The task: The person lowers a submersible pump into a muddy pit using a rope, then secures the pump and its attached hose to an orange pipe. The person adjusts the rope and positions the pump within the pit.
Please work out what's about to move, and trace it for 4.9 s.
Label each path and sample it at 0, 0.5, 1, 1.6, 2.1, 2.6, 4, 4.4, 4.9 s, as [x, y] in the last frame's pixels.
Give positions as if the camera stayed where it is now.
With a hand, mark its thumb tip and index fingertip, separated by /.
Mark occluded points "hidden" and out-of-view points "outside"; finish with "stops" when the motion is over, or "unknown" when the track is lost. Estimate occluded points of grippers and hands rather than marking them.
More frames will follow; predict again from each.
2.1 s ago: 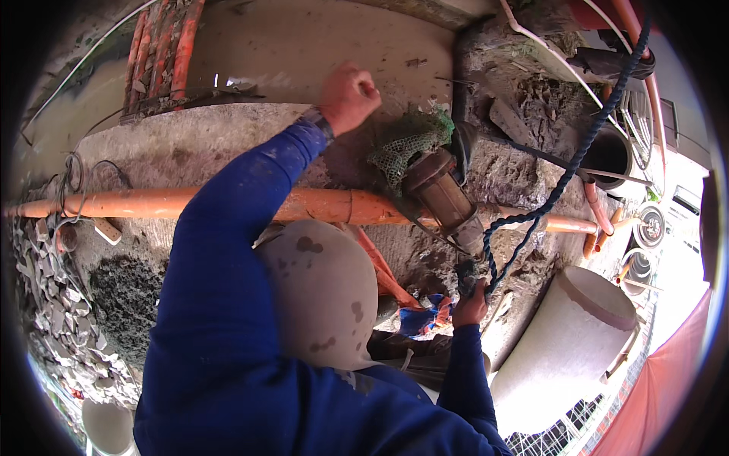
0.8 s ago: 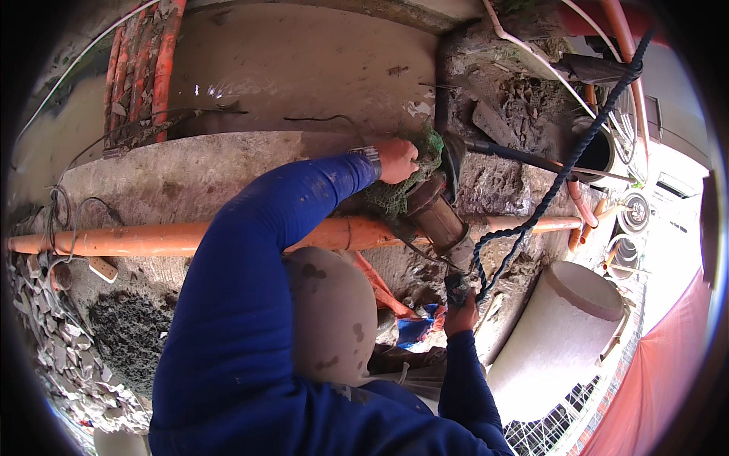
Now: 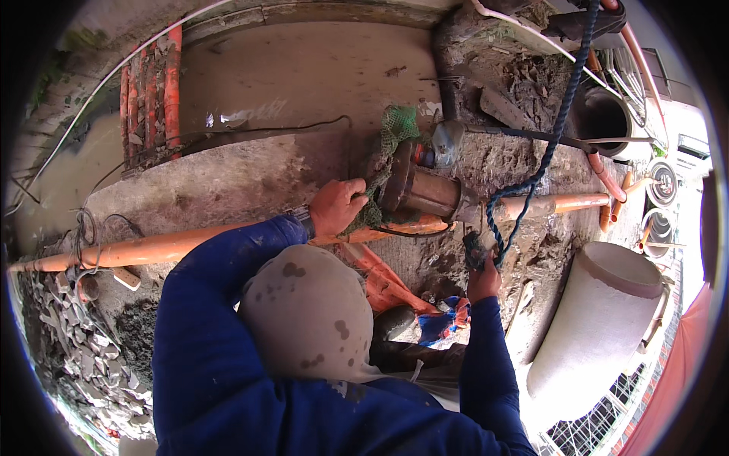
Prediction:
muddy submersible pump: [428, 192] [425, 178] [435, 176] [434, 171] [432, 170] [434, 169] [421, 165] stops
green mesh net: [384, 160] [387, 162] [392, 175] [387, 176] [387, 175] [385, 177] [367, 159] [371, 166] [373, 163]
blue twisted rope: [536, 179] [503, 135] [501, 141] [507, 130] [499, 126] [503, 127] [503, 130] [503, 149] [500, 151]
left hand: [366, 199]/[359, 195] [376, 186]/[369, 181] [396, 138]/[370, 141] [418, 129]/[409, 134] [408, 153]/[410, 156] [417, 155]/[397, 146] [385, 122]/[367, 126] [381, 124]/[365, 129] [411, 120]/[402, 122]
right hand: [474, 268]/[485, 252] [471, 226]/[470, 224] [467, 209]/[463, 211] [474, 199]/[469, 199] [470, 199]/[466, 198] [469, 200]/[465, 199] [475, 209]/[470, 210] [464, 211]/[460, 214] [460, 214]/[458, 217]

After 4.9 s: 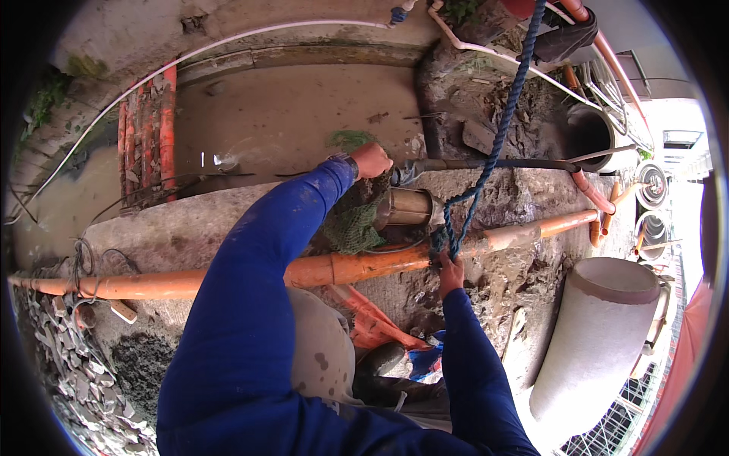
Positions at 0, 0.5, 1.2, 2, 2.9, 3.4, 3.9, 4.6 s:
muddy submersible pump: [406, 206] [406, 208] [405, 207] [405, 208] [403, 207] [401, 205] [397, 206] [377, 207]
green mesh net: [357, 207] [361, 205] [361, 198] [360, 208] [359, 197] [357, 203] [345, 197] [325, 190]
blue twisted rope: [480, 186] [481, 187] [481, 189] [476, 185] [478, 190] [478, 160] [483, 158] [493, 137]
left hand: [390, 164]/[382, 167] [373, 190]/[369, 175] [289, 172]/[288, 164] [356, 185]/[369, 191] [352, 151]/[357, 150] [365, 169]/[359, 169] [360, 162]/[351, 152] [336, 160]/[329, 148]
right hand: [443, 251]/[442, 254] [444, 252]/[442, 255] [444, 251]/[442, 254] [442, 248]/[439, 252] [441, 251]/[436, 258] [455, 236]/[449, 243] [465, 243]/[460, 250] [482, 249]/[476, 256]

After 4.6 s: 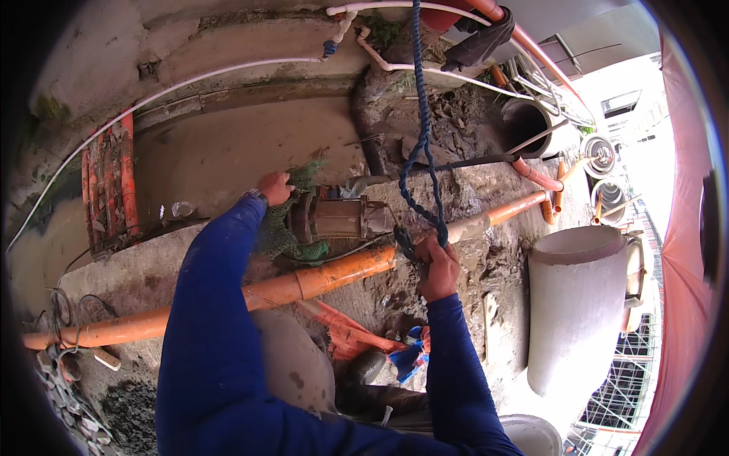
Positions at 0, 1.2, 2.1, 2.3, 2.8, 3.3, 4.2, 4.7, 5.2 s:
muddy submersible pump: [334, 219] [331, 272] [319, 242] [313, 243] [281, 265] [264, 292] [227, 297] stops
green mesh net: [285, 219] [276, 237] stops
blue twisted rope: [424, 141] [206, 166] [280, 121] [275, 129] [243, 132] [192, 155] [145, 214] [139, 220] [133, 225]
gray-blue flat discharge hose: [385, 179] [385, 179] [355, 199] [358, 191] [365, 195] [401, 238] [371, 239] [368, 236] [372, 227]
left hand: [292, 189]/[285, 179] [246, 309]/[250, 284] [249, 296]/[239, 300] [250, 308]/[238, 311] [205, 312]/[203, 318] [172, 330]/[176, 337] [173, 342]/[171, 360] [176, 349]/[173, 363] [177, 357]/[174, 364]
right hand: [432, 238]/[428, 246] [243, 382]/[241, 361] [345, 215]/[339, 196] [329, 209]/[325, 192] [335, 224]/[330, 220] [312, 319]/[310, 311] [283, 329]/[287, 315] [296, 306]/[290, 290] [316, 286]/[313, 279]

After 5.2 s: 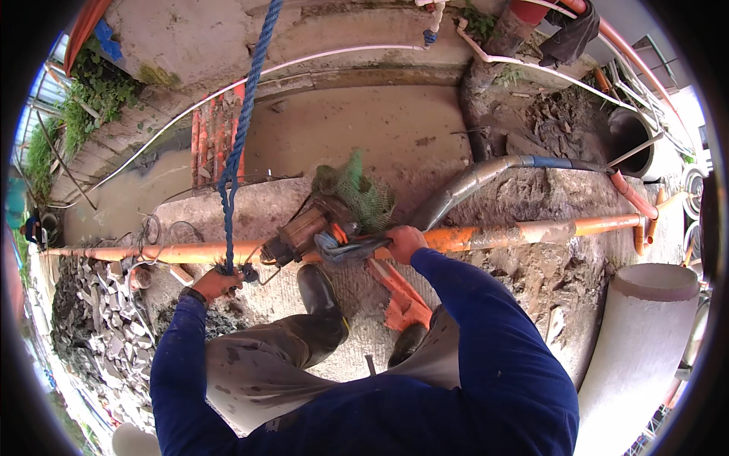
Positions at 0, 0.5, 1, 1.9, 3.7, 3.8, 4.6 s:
muddy submersible pump: [301, 230] [299, 235] [338, 231] stops
green mesh net: [357, 193] [357, 193] [357, 193] [357, 193] [357, 193] [357, 193] [360, 221]
blue twisted rope: [232, 164] [274, 148] [340, 116] stops
gray-blue flat discharge hose: [447, 197] [453, 237] [461, 243] [500, 222] [476, 234] [476, 234] [478, 228]
left hand: [243, 276]/[239, 282] [262, 271]/[258, 280] [291, 232]/[283, 224] [458, 268]/[449, 254] [396, 307]/[401, 289] [394, 307]/[400, 289] [324, 226]/[333, 223]
right hand: [388, 246]/[388, 240] [378, 295]/[384, 294] [370, 298]/[374, 298] [376, 317]/[377, 290] [400, 268]/[401, 265] [400, 268]/[401, 265] [407, 248]/[407, 247]

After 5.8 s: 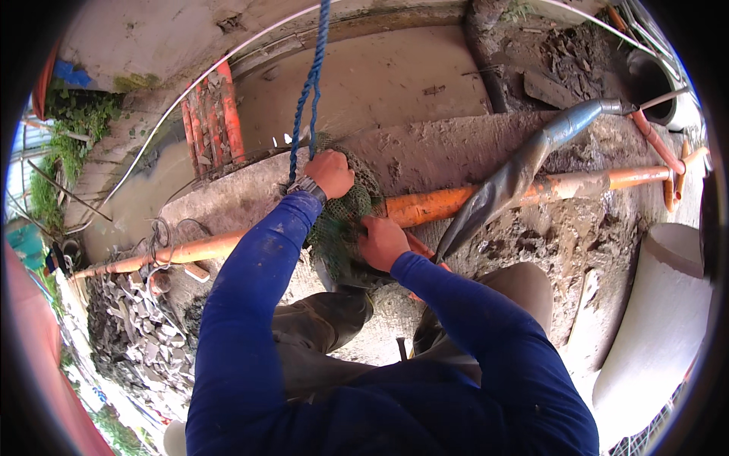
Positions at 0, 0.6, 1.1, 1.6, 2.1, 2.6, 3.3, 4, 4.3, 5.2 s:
muddy submersible pump: hidden hidden hidden hidden [319, 235] [313, 227] [295, 235] [281, 230] [283, 209] [286, 201]
green mesh net: [344, 214] [353, 212] [356, 225] [350, 212] [336, 217] [346, 208] [348, 197] [311, 176] [308, 176] [283, 177]
blue twisted rope: [313, 78] [313, 78] [313, 78] [313, 78] [303, 85] [305, 85] [286, 87] [262, 88] [252, 83] [246, 89]
left hand: [348, 172]/[340, 169] [315, 197]/[318, 186] [364, 175]/[370, 172] [289, 206]/[289, 205] [291, 263]/[285, 261] [290, 260]/[287, 254] [260, 262]/[261, 261] [248, 223]/[244, 219] [251, 213]/[255, 209] [257, 209]/[250, 206]
right hand: [363, 238]/[368, 231] [354, 240]/[357, 231] [352, 239]/[358, 235] [358, 231]/[360, 224] [368, 218]/[369, 217] [353, 212]/[354, 207] [300, 201]/[300, 194] [267, 200]/[266, 188] [272, 212]/[269, 191] [330, 196]/[329, 195]

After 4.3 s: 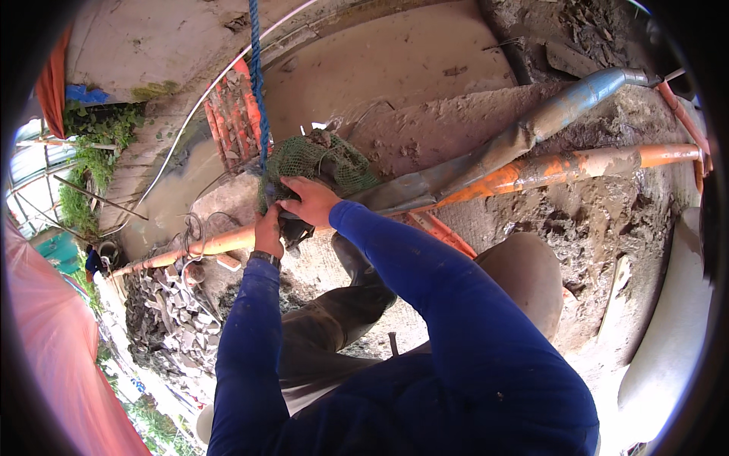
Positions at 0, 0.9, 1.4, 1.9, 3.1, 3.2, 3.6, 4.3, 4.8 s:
muddy submersible pump: [302, 196] [308, 188] [316, 179] [314, 173] [309, 175] [308, 175] [309, 175] [307, 187] [294, 191]
green mesh net: [319, 163] [302, 164] [303, 163] [304, 161] [298, 162] [298, 161] [299, 160] [305, 160] [310, 162]
blue twisted rope: [257, 80] [255, 85] [261, 102] [262, 136] [260, 150] [260, 149] [261, 136] [261, 84] [256, 89]
left hand: [272, 203]/[277, 198] [280, 198]/[273, 195] [290, 196]/[272, 200] [290, 194]/[269, 195] [291, 194]/[271, 194] [291, 194]/[272, 194] [291, 194]/[271, 196] [282, 197]/[268, 197] [263, 179]/[258, 167]
right hand: [289, 200]/[286, 180] [348, 181]/[348, 179] [340, 142]/[334, 137] [369, 151]/[372, 158] [358, 159]/[357, 156] [358, 160]/[357, 157] [363, 166]/[359, 159] [365, 179]/[366, 171] [363, 177]/[366, 167]

